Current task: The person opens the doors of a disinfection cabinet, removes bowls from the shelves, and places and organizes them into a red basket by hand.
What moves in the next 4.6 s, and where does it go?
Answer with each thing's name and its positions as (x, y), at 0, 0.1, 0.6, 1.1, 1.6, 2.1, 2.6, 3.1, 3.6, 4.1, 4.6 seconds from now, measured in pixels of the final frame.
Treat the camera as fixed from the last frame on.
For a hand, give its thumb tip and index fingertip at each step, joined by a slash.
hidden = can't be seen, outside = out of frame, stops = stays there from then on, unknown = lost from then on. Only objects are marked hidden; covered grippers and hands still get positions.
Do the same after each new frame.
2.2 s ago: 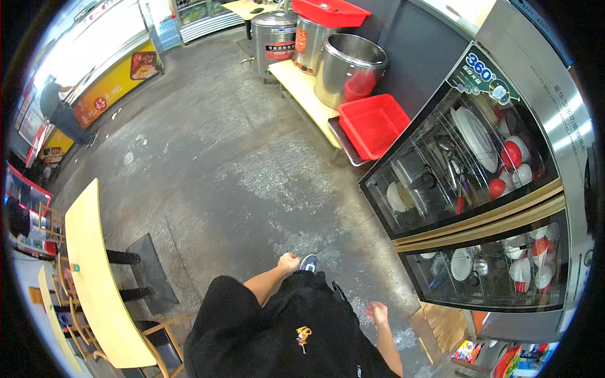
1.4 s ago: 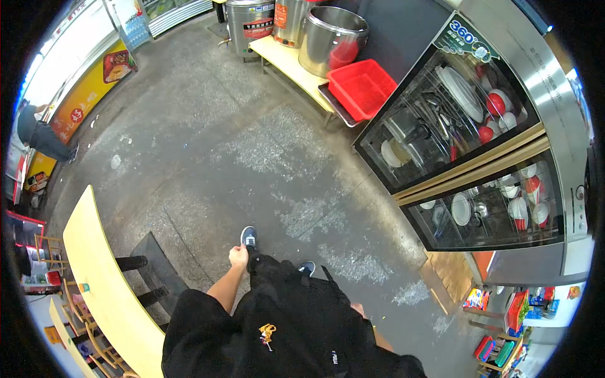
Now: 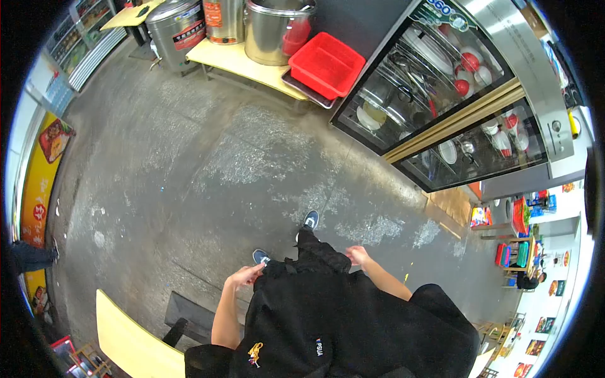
left hand: (262, 264)/(260, 276) (271, 259)/(269, 270) (298, 208)/(292, 213) (306, 168)/(298, 172) (336, 120)/(330, 122) (425, 125)/(420, 125) (479, 111)/(477, 102) (488, 112)/(484, 101) (491, 110)/(485, 100) (488, 112)/(480, 100) (467, 131)/(461, 121)
right hand: (346, 249)/(346, 251) (350, 246)/(349, 247) (373, 206)/(370, 207) (371, 221)/(368, 224) (398, 166)/(395, 168) (446, 151)/(443, 151) (475, 120)/(474, 117) (488, 117)/(490, 112) (478, 114)/(483, 109) (471, 116)/(474, 115) (471, 109)/(478, 115)

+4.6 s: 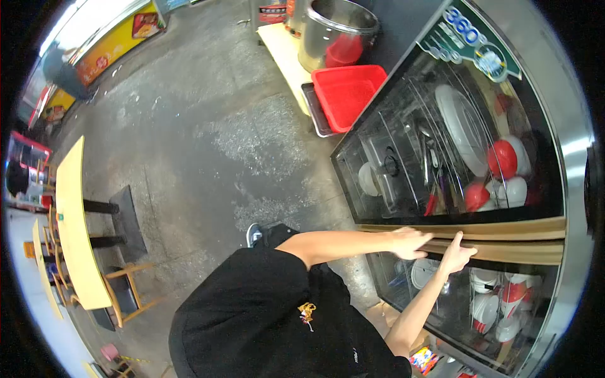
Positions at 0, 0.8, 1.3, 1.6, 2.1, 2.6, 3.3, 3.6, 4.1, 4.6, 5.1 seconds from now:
glass cabinet door with green 360° sticker: (440, 151) (440, 151) (440, 151) (440, 151) (432, 155) (437, 158) (445, 158) (448, 155) (441, 160) (333, 90) (302, 76)
plain glass cabinet door with gold handle: (468, 298) (468, 298) (468, 298) (468, 298) (443, 301) (434, 307) (441, 318) (413, 335) (404, 361) outside outside
left hand: (423, 256)/(428, 236) (202, 271)/(199, 277) (221, 235)/(222, 239) (222, 239)/(221, 243) (215, 251)/(216, 255) (264, 225)/(264, 222) (413, 271)/(413, 240) (418, 276)/(423, 245) (410, 272)/(416, 251) (314, 240)/(301, 236) (261, 172)/(248, 175)
right hand: (462, 232)/(469, 249) (466, 229)/(473, 247) (473, 228)/(483, 250) (473, 229)/(483, 247) (455, 240)/(465, 271) (434, 249)/(443, 301) (412, 301)/(429, 309) (365, 322)/(382, 331) (339, 366)/(344, 376) outside outside

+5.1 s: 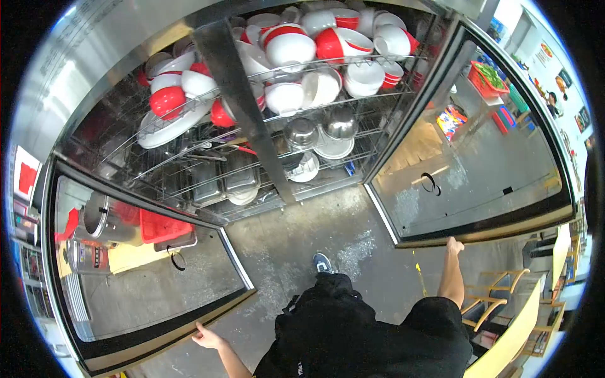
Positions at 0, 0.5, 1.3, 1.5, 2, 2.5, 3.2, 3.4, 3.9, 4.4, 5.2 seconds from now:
glass cabinet door with green 360° sticker: (137, 265) (143, 263) (79, 216) stops
plain glass cabinet door with gold handle: (468, 156) (470, 152) (394, 124) stops
stack of red and white bowls: (167, 94) (167, 94) (167, 94) (167, 94) (167, 94) (167, 94) (163, 89) (160, 93) (165, 92) (165, 97) (142, 106)
left hand: (195, 323)/(199, 331) (175, 326)/(175, 331) (241, 298)/(245, 300) (226, 264)/(228, 268) (224, 211)/(225, 210) (162, 114)/(151, 111) (166, 80)/(168, 72) (161, 84)/(167, 73) (153, 85)/(157, 75) (151, 104)/(151, 85) (134, 120)/(141, 92)
right hand: (449, 238)/(459, 245) (461, 231)/(471, 230) (290, 237)/(291, 234) (272, 225)/(274, 221) (288, 186)/(289, 187) (241, 163)/(237, 160) (149, 115)/(153, 91) (144, 85)/(155, 65) (171, 52)/(176, 47) (175, 78)/(189, 69) (149, 92)/(156, 72)

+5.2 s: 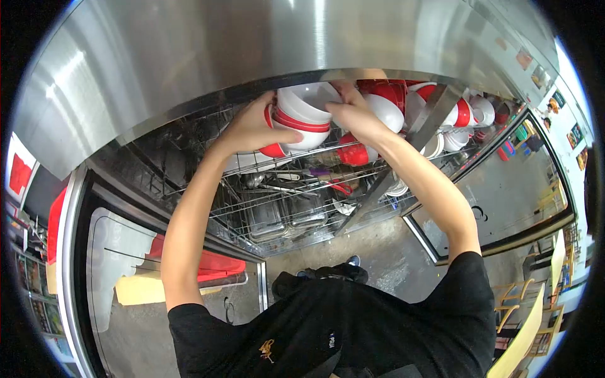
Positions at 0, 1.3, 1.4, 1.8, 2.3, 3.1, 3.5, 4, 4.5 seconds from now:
stack of red and white bowls: (298, 121) (331, 129) (348, 148) (358, 278) outside outside outside (178, 359) (158, 316)
left hand: (297, 140)/(285, 98) (341, 162)/(308, 98) (358, 199)/(322, 120) (377, 308)/(336, 292) outside outside outside outside/(146, 348) (133, 327)/(132, 301)
right hand: (322, 106)/(323, 81) (367, 142)/(327, 140) (384, 166)/(347, 156) (367, 256)/(346, 260) outside outside outside (182, 365)/(183, 355) (154, 322)/(163, 315)

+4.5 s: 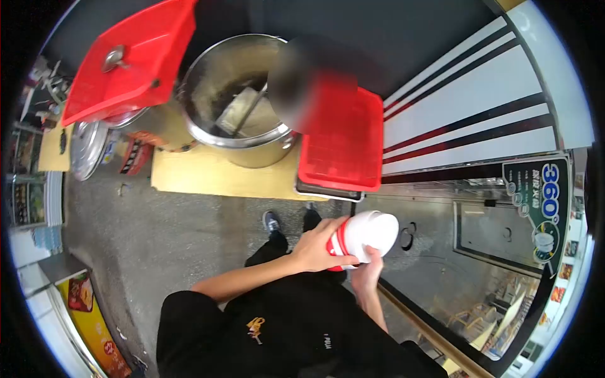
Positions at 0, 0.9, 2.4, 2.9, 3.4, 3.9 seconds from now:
stack of red and white bowls: (362, 238) (341, 158) (357, 152) stops
left hand: (354, 262)/(345, 217) (351, 154)/(330, 146) (366, 165)/(346, 149) (348, 175)/(337, 163) (275, 250)/(269, 240) (288, 282)/(279, 274)
right hand: (369, 248)/(364, 237) (349, 155)/(345, 157) (354, 112)/(358, 116) (353, 157)/(358, 153) (343, 261)/(348, 254) (361, 320)/(360, 322)

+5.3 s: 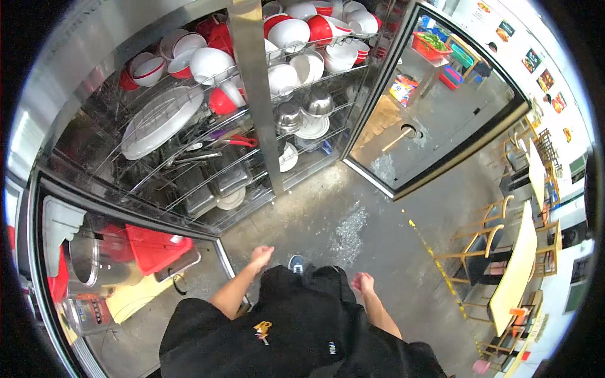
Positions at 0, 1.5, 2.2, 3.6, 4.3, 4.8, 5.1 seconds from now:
stainless steel bowl: (288, 117) (289, 118) (292, 115) (299, 158) (301, 160) (301, 165) (304, 174)
left hand: (272, 248)/(270, 253) (287, 110)/(271, 123) (292, 108)/(268, 121) (290, 153)/(286, 164) (291, 155)/(288, 166) (290, 162)/(288, 173) (292, 173)/(293, 181)
right hand: (359, 274)/(356, 274) (289, 101)/(290, 111) (296, 100)/(295, 109) (321, 96)/(321, 99) (320, 97)/(323, 98) (326, 83)/(325, 87) (329, 84)/(328, 86)

